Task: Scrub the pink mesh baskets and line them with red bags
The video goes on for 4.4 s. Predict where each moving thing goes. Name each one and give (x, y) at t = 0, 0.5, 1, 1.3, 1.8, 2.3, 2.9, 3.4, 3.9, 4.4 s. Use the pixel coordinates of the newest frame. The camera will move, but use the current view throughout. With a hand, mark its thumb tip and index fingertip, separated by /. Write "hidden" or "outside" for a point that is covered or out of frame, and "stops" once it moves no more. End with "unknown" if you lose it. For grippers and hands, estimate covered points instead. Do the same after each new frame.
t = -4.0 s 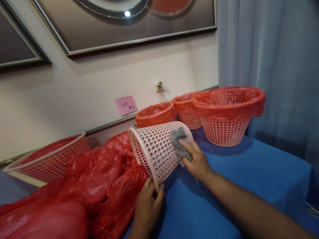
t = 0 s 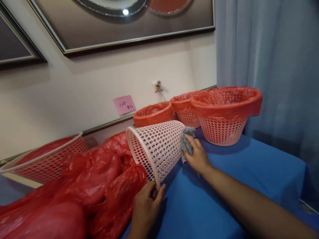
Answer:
gray scrubbing cloth: (187, 141) (185, 142) (174, 145) (186, 138) (167, 155) (162, 164) (190, 139) (181, 141) (157, 176) (183, 144)
right hand: (186, 151)/(185, 135) (187, 148)/(187, 136) (171, 164)/(180, 139) (186, 146)/(190, 131) (174, 171)/(165, 159) (169, 184)/(159, 171) (188, 147)/(190, 135) (184, 154)/(181, 140) (167, 200)/(154, 192) (183, 156)/(182, 141)

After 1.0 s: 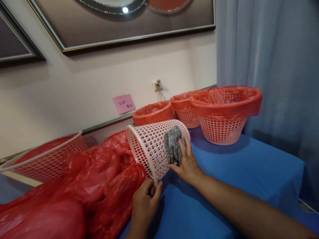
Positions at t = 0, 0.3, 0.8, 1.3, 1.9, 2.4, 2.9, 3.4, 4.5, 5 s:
gray scrubbing cloth: (173, 145) (185, 137) (166, 154) (162, 163) (190, 138) (180, 140) (157, 175) (182, 143) (186, 139) (159, 173)
right hand: (170, 163)/(179, 139) (186, 146)/(190, 130) (173, 170)/(164, 158) (169, 183)/(158, 171) (188, 147)/(190, 135) (183, 153)/(181, 139) (167, 199)/(154, 191) (183, 155)/(181, 140) (186, 151)/(184, 139) (169, 190)/(159, 175)

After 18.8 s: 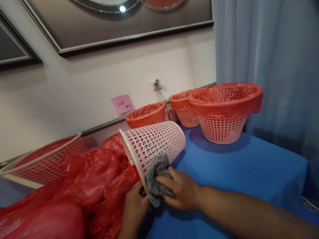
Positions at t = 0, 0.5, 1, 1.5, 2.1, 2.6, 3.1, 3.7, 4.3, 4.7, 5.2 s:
unlined pink mesh basket: (152, 149) (151, 150) (150, 151) (149, 151) (149, 150) (148, 152) (148, 150) (147, 153) stops
gray scrubbing cloth: (158, 179) (189, 139) (178, 148) (181, 143) (158, 182) (185, 144) (168, 160) (163, 168) (185, 143) (158, 182) (180, 148)
right hand: (164, 196)/(156, 178) (186, 146)/(189, 138) (177, 160)/(178, 146) (181, 153)/(180, 141) (165, 197)/(156, 179) (182, 151)/(184, 142) (173, 171)/(168, 157) (170, 183)/(163, 167) (184, 149)/(185, 141) (165, 203)/(156, 183) (180, 156)/(180, 145)

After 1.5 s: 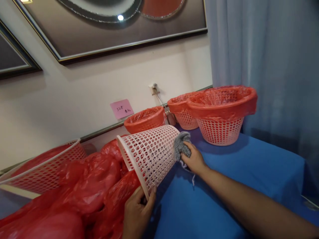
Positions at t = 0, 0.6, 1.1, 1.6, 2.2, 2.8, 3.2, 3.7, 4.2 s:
gray scrubbing cloth: (181, 146) (159, 186) (185, 147) (168, 164) (164, 172) (185, 146) (159, 187) (181, 151) (162, 179)
left hand: (155, 189)/(156, 190) (156, 192)/(156, 187) (155, 188)/(155, 189) (154, 188)/(154, 185) (153, 192)/(155, 187) (153, 190)/(153, 185) (152, 191)/(152, 183) stops
right hand: (181, 156)/(180, 144) (167, 202)/(157, 183) (182, 154)/(184, 145) (174, 175)/(169, 161) (171, 187)/(164, 171) (184, 152)/(185, 143) (167, 207)/(157, 187) (180, 159)/(180, 148) (170, 193)/(161, 179)

